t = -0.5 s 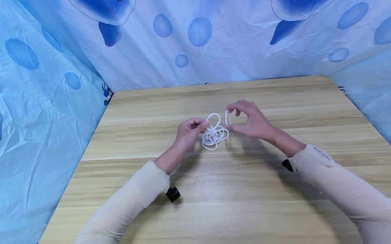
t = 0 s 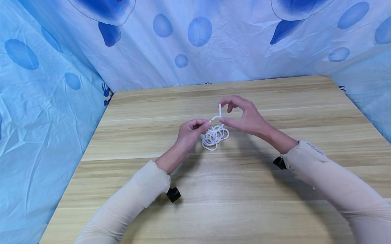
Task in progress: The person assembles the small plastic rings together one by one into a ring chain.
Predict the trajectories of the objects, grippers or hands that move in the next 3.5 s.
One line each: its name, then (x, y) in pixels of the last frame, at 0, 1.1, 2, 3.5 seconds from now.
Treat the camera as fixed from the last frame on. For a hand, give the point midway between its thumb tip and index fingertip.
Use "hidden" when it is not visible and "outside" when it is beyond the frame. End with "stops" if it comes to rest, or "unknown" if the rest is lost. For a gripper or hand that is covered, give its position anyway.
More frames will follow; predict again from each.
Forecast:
white plastic ring: (220, 111) (211, 122) (210, 125) (188, 123)
left hand: (207, 124) (208, 124) (208, 122) (181, 122)
right hand: (217, 112) (208, 124) (207, 125) (243, 112)

